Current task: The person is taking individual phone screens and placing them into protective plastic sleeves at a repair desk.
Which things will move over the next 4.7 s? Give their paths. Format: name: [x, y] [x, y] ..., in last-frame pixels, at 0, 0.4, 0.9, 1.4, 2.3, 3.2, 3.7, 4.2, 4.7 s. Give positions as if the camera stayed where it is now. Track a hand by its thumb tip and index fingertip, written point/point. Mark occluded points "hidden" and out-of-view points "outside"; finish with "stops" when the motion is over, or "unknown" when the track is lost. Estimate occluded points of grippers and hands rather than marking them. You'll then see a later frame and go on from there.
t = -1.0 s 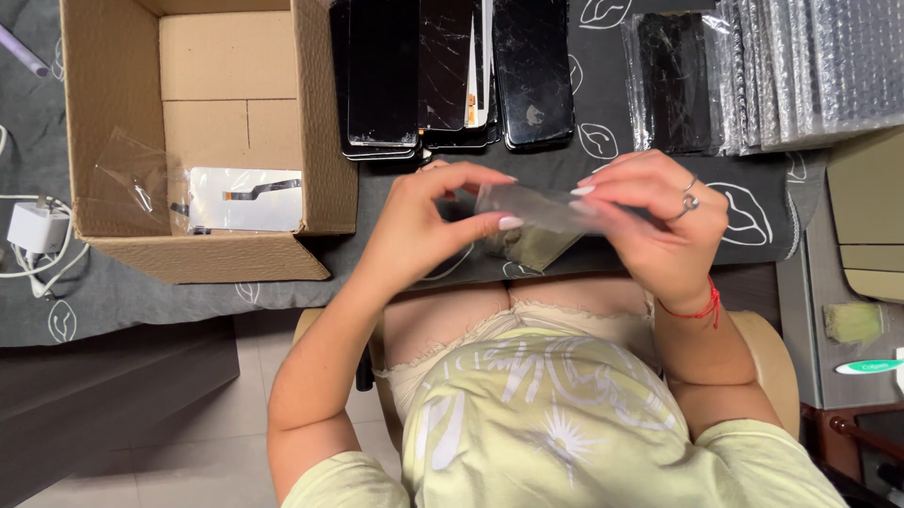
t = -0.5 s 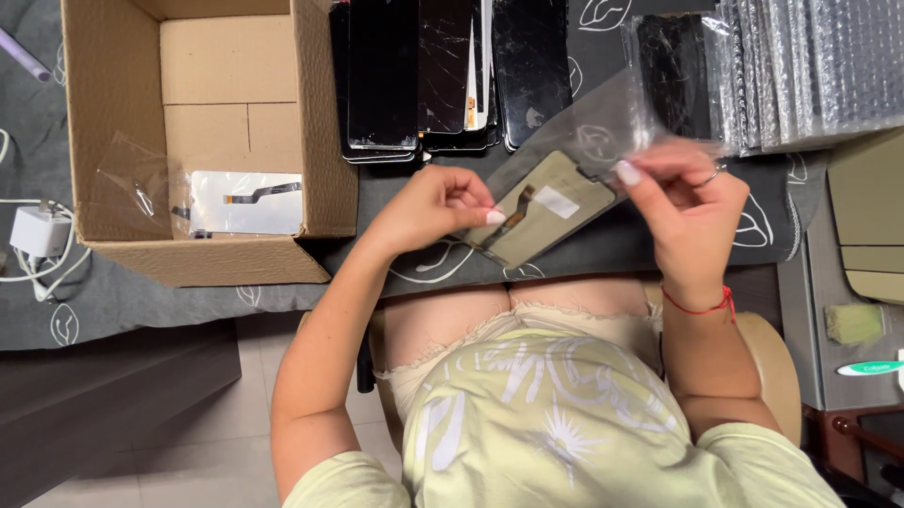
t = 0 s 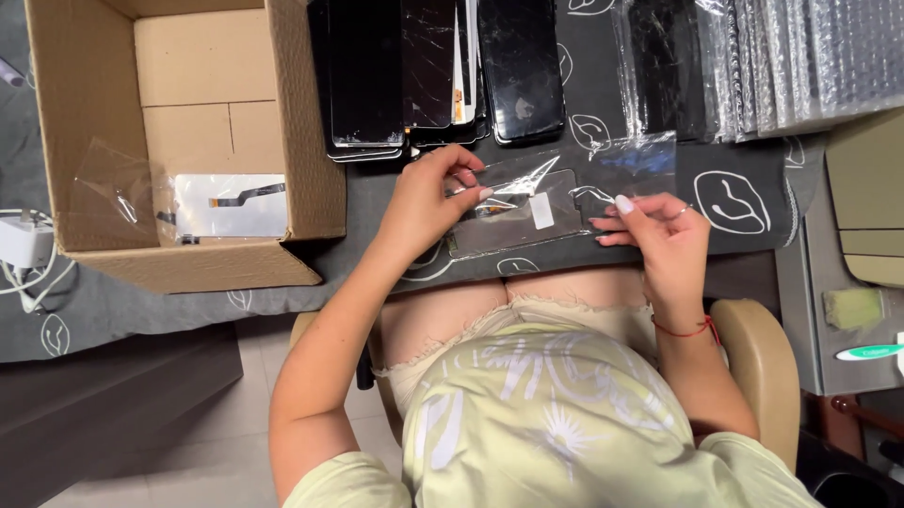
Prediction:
phone screen in clear plastic sleeve: [520, 212] [523, 209] [520, 205] [518, 205] [525, 204] [519, 219] [517, 251] [520, 250] [670, 78]
left hand: [483, 196]/[480, 170] [519, 224]/[527, 187] [542, 239]/[554, 191] [544, 238]/[522, 151] [518, 199]/[517, 175] [509, 224]/[506, 183] [498, 241]/[501, 217] [449, 197]/[488, 201] [445, 191]/[477, 203]
right hand: [620, 204]/[623, 213] [622, 198]/[634, 170] [593, 209]/[579, 173] [528, 254]/[538, 182] [521, 234]/[545, 161] [510, 276]/[534, 190] [539, 266]/[530, 235] [573, 266]/[564, 262] [694, 112]/[695, 118]

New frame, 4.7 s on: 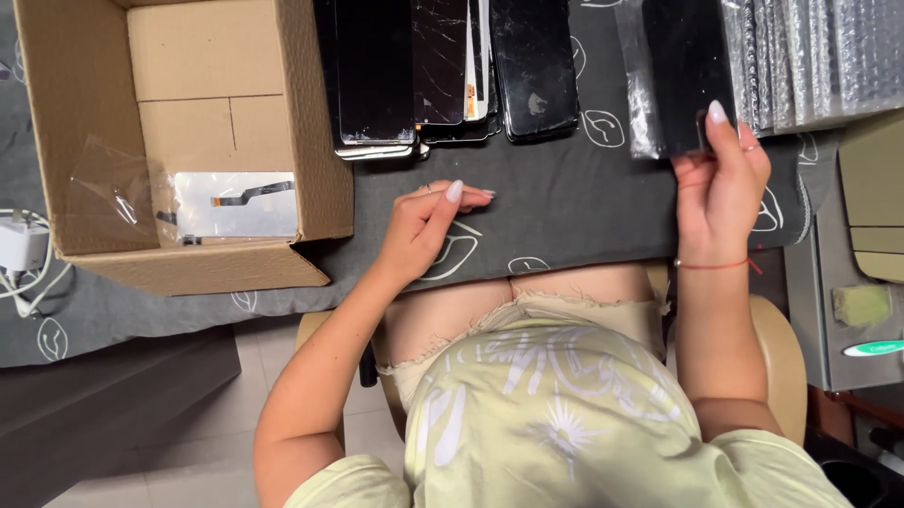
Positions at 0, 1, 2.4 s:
phone screen in clear plastic sleeve: [686, 75] [698, 64] [693, 54]
right hand: [710, 110]/[711, 115] [731, 101]/[739, 108] [676, 103]/[673, 72]

